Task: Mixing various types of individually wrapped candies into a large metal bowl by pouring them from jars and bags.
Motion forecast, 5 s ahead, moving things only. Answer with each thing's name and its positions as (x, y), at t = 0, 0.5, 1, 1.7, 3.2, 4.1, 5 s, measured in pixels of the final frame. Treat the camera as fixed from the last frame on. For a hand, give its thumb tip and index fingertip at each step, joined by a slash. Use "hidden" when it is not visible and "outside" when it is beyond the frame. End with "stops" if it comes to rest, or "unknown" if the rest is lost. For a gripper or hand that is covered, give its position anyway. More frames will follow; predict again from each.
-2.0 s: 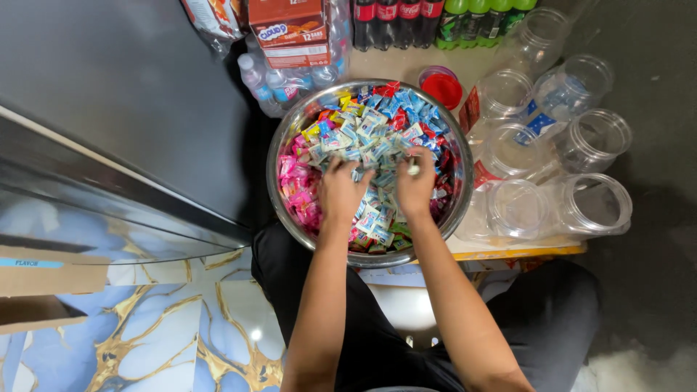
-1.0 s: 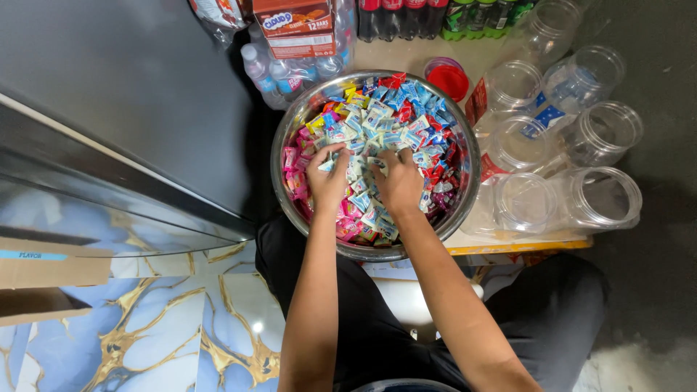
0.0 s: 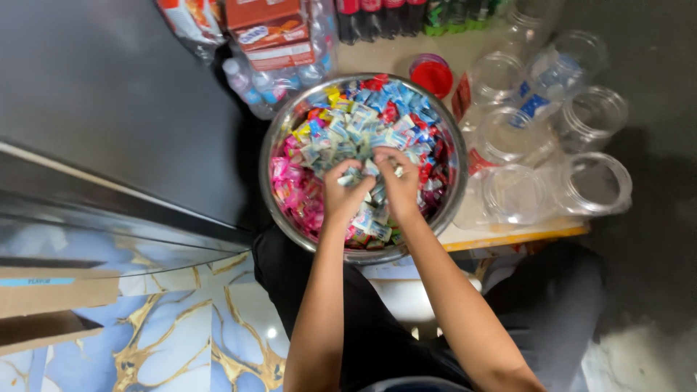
clear square plastic jar: (503, 197) (503, 197) (503, 197) (504, 184) (474, 187) (529, 184) (519, 186)
handful of white-blue wrapped candies: (370, 171) (538, 162) (549, 168) (512, 186) (484, 199) (545, 192) (516, 189)
left hand: (370, 171)/(364, 165) (523, 139)/(533, 133) (545, 138)/(557, 136) (516, 207)/(514, 182) (500, 206)/(498, 184) (536, 221)/(542, 205) (516, 209)/(518, 192)
right hand: (378, 157)/(378, 153) (543, 155)/(549, 151) (572, 156)/(569, 145) (604, 162)/(602, 161) (520, 172)/(502, 154) (569, 219)/(569, 183) (529, 217)/(536, 196)

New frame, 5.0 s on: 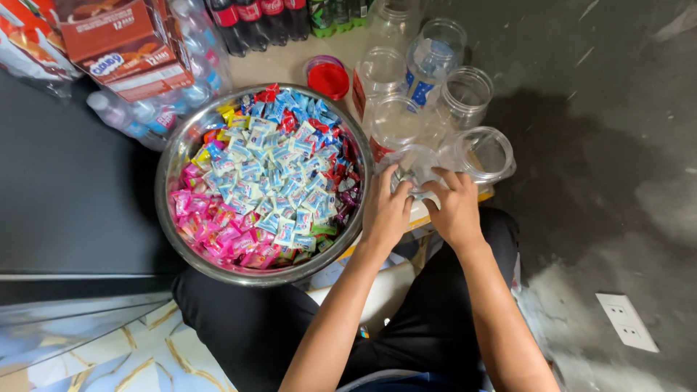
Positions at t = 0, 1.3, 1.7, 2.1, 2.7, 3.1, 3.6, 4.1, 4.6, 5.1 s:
clear square plastic jar: (415, 176) (395, 180) stops
handful of white-blue wrapped candies: (407, 182) (377, 196) stops
left hand: (411, 200)/(409, 185) (296, 219)/(284, 214) (273, 209)/(268, 204) (298, 206)/(289, 197) (220, 200)/(230, 193) (281, 205)/(266, 196) (281, 212)/(264, 202) (260, 196)/(247, 193) (273, 185)/(259, 164) (256, 173)/(246, 176)
right hand: (426, 204)/(425, 184) (313, 199)/(309, 188) (285, 202)/(279, 182) (319, 148)/(321, 154) (287, 182)/(293, 167) (300, 176)/(290, 165) (278, 191)/(275, 180) (279, 162)/(280, 132) (301, 154)/(307, 150) (298, 162)/(310, 148)

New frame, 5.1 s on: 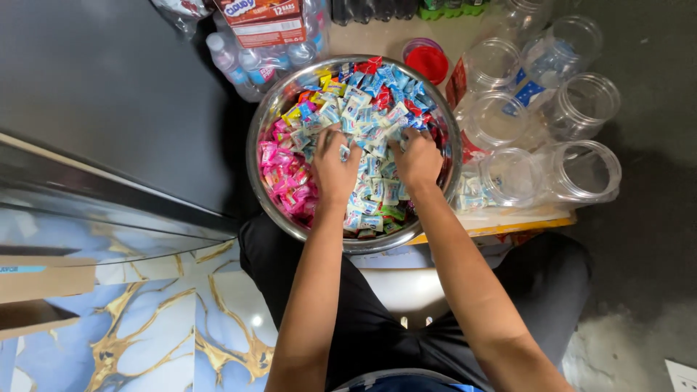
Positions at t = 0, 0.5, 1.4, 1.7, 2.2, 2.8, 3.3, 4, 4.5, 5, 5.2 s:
handful of white-blue wrapped candies: hidden (407, 131) (404, 142) (385, 153) (381, 149) (403, 144) (403, 147) (401, 145) (380, 161) (408, 143) (409, 142)
left hand: (352, 141)/(343, 141) (379, 163)/(363, 144) (364, 173)/(351, 156) (351, 155)/(342, 151) (359, 157)/(352, 145) (360, 157)/(352, 147) (362, 158)/(348, 150) (345, 148)/(340, 148) (341, 152)/(344, 143) (357, 171)/(349, 163) (358, 176)/(353, 159)
right hand: (391, 141)/(404, 130) (405, 136)/(411, 121) (394, 144)/(403, 134) (374, 157)/(374, 144) (377, 156)/(383, 148) (394, 140)/(399, 123) (394, 133)/(400, 131) (385, 146)/(395, 139) (369, 175)/(379, 155) (390, 143)/(398, 144) (392, 142)/(403, 137)

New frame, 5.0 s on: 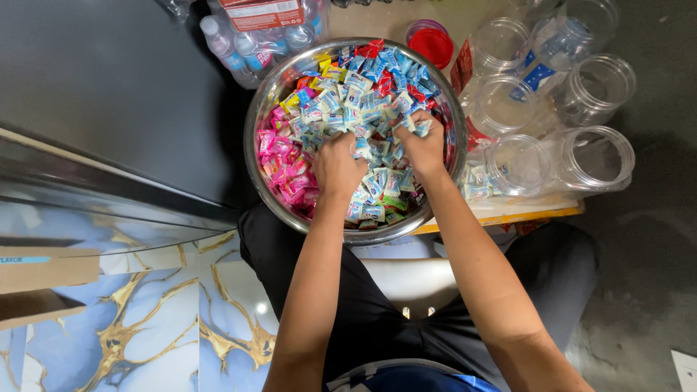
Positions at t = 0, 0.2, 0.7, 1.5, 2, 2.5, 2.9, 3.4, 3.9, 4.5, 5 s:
handful of white-blue wrapped candies: (414, 128) (415, 127) (419, 125) (561, 144) (547, 149) hidden hidden hidden hidden hidden hidden
handful of white-blue wrapped candies: hidden hidden hidden hidden hidden hidden hidden hidden hidden (403, 164) (393, 151)
left hand: (360, 157)/(352, 149) (361, 163)/(357, 144) (367, 161)/(359, 146) (570, 140)/(553, 132) (548, 112)/(556, 126) (542, 111)/(555, 123) (502, 130)/(505, 127) (389, 179)/(378, 165) (389, 185)/(366, 178) (380, 185)/(361, 175) (380, 161)/(372, 158)
right hand: (395, 128)/(403, 130) (397, 128)/(408, 122) (400, 126)/(413, 113) (568, 135)/(578, 136) (575, 143)/(558, 138) (568, 145)/(574, 122) (557, 150)/(547, 140) (397, 184)/(398, 153) (399, 177)/(409, 168) (398, 177)/(407, 160) (391, 155)/(398, 141)

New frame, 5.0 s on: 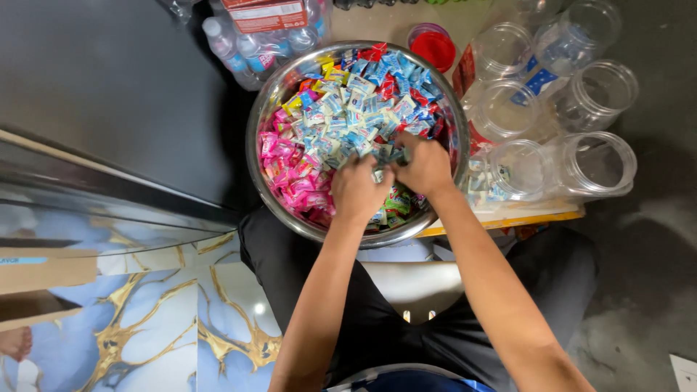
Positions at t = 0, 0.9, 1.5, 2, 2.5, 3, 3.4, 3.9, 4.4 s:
handful of white-blue wrapped candies: (396, 157) (375, 158) (373, 171) (400, 147) (405, 140) (389, 142) (397, 139) (371, 165) (368, 172)
left hand: (384, 168)/(375, 164) (328, 148)/(329, 145) (363, 167)/(354, 167) (372, 182)/(361, 174) (376, 176)/(362, 172) (375, 173)/(367, 167) (370, 172)/(365, 163) (339, 148)/(340, 150) (357, 171)/(344, 163)
right hand: (394, 161)/(401, 147) (385, 164)/(381, 147) (372, 185)/(368, 172) (389, 152)/(389, 148) (390, 144)/(396, 146) (383, 150)/(381, 144) (380, 145)/(388, 144) (365, 178)/(368, 163) (369, 184)/(365, 173)

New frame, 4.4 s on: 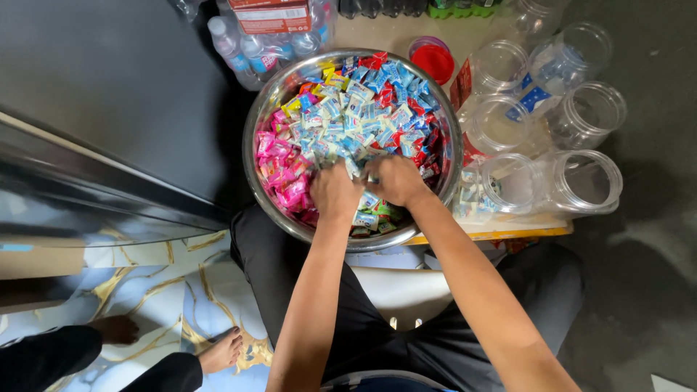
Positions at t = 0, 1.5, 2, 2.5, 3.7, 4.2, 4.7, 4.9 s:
handful of white-blue wrapped candies: (368, 175) (368, 181) (383, 170) (357, 183) (397, 179) (565, 171) (522, 192) (522, 192)
left hand: (357, 174)/(345, 166) (355, 164)/(352, 167) (359, 205)/(348, 196) (345, 183)/(343, 177) (386, 167)/(387, 159) (555, 145)/(567, 143) (526, 136)/(546, 144) (484, 137)/(495, 140)
right hand: (368, 187)/(365, 177) (365, 209)/(369, 189) (366, 179)/(378, 174) (353, 192)/(354, 185) (406, 173)/(403, 166) (568, 162)/(559, 163) (583, 175)/(562, 161) (583, 178)/(562, 167)

